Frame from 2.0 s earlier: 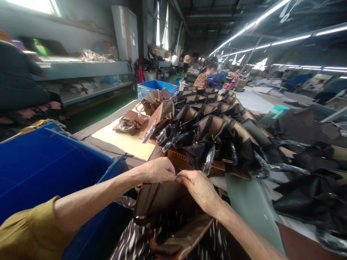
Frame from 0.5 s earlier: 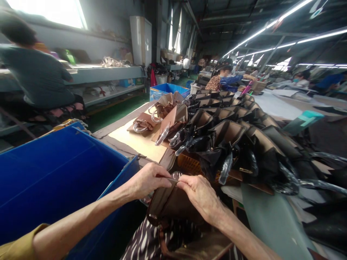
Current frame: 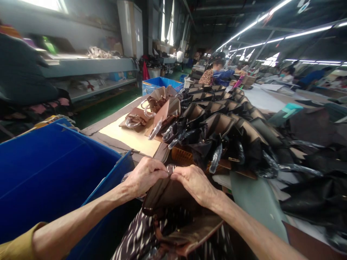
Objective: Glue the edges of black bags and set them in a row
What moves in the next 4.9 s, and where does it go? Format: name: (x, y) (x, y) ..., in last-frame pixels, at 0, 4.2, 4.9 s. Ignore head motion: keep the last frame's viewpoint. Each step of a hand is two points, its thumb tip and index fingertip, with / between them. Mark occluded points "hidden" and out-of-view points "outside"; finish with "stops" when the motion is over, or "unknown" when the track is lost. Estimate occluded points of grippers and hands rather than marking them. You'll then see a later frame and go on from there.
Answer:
brown leather handbag: (179, 213) (98, 124) (98, 124)
brown leather handbag: (135, 119) (169, 185) (182, 201)
right hand: (174, 173)/(178, 185) (158, 178)/(156, 163) (191, 191)/(189, 191)

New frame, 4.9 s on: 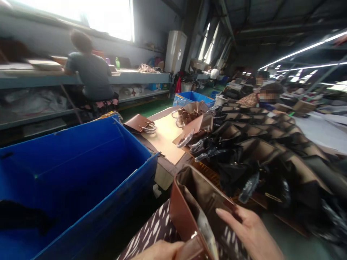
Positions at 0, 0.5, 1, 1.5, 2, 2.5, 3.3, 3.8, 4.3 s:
brown leather handbag: (203, 217) (209, 223) (208, 237) (218, 247) (215, 242) (213, 240) (214, 242) (221, 240) (224, 245)
right hand: (222, 207)/(218, 207) (237, 220)/(236, 227) (257, 242)/(243, 233) (263, 248)/(248, 234) (256, 237)/(246, 222) (244, 228)/(244, 228) (225, 213)/(228, 219) (239, 211)/(238, 223) (261, 240)/(261, 252)

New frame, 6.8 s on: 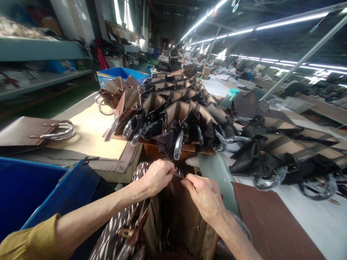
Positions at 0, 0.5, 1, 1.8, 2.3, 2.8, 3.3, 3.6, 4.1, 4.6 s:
brown leather handbag: (173, 218) (176, 216) (175, 212) (179, 217) (180, 215) (180, 216) (184, 219) (184, 221) (185, 219) (145, 207)
left hand: (169, 175)/(171, 179) (164, 178)/(170, 162) (159, 174)/(169, 174) (164, 174)/(170, 180) (166, 177)/(171, 179) (163, 178)/(164, 181) (163, 180)/(166, 178) (165, 186)/(166, 175) (164, 195)/(164, 169) unknown
right hand: (185, 181)/(188, 187) (183, 176)/(182, 182) (185, 178)/(186, 182) (181, 175)/(179, 180) (178, 176)/(175, 178) (174, 175)/(171, 180) (169, 179)/(161, 179) (170, 183)/(162, 180) (172, 183)/(163, 181) (168, 176)/(165, 178)

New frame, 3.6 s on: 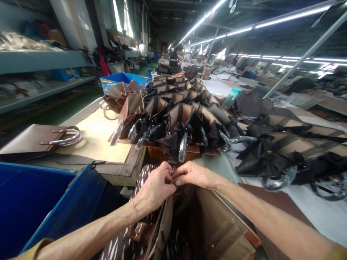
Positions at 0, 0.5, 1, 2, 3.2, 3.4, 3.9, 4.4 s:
brown leather handbag: (192, 224) (194, 222) (153, 210) (149, 234) (154, 226) (154, 226) (153, 230) (157, 231)
left hand: (171, 188)/(172, 178) (171, 198)/(170, 172) unknown
right hand: (177, 186)/(168, 183) (178, 186)/(169, 184) (174, 179)/(171, 181) (173, 207)/(171, 212) (181, 211)/(170, 197) (176, 203)/(167, 195) (170, 198)/(166, 203) (175, 201)/(177, 204)

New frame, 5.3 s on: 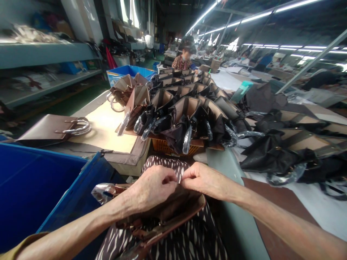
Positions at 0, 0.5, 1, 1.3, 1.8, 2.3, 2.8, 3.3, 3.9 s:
brown leather handbag: (162, 212) (162, 213) (159, 211) (157, 209) (154, 205) (150, 203) (144, 207) stops
left hand: (171, 185)/(175, 193) (175, 189)/(175, 196) (173, 186)/(172, 194) (149, 188)/(155, 177) (134, 197)/(141, 187) (130, 191)/(138, 181) (127, 186)/(134, 178) (125, 183)/(131, 175) (131, 177)/(135, 179)
right hand: (187, 186)/(196, 189) (185, 187)/(194, 193) (184, 189)/(182, 197) (181, 187)/(180, 195) (174, 186)/(169, 181) (155, 176)/(163, 185) (132, 180)/(137, 188) (134, 184)/(130, 184) (134, 176)/(134, 186)

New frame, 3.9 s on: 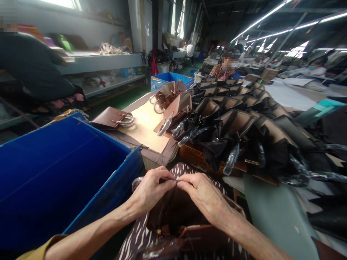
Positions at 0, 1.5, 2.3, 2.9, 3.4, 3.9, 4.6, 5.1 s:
brown leather handbag: (187, 218) (187, 221) (190, 221) (215, 232) (193, 210) (207, 241) (207, 243) (208, 240)
left hand: (175, 182)/(177, 185) (169, 185)/(173, 189) (164, 187)/(168, 193) (147, 167)/(149, 149) (148, 199)/(161, 184) (165, 206)/(188, 203) (163, 202)/(189, 203) (178, 213)/(197, 194)
right hand: (179, 182)/(177, 193) (171, 186)/(170, 194) (205, 196)/(199, 191) (240, 186)/(228, 170) unknown

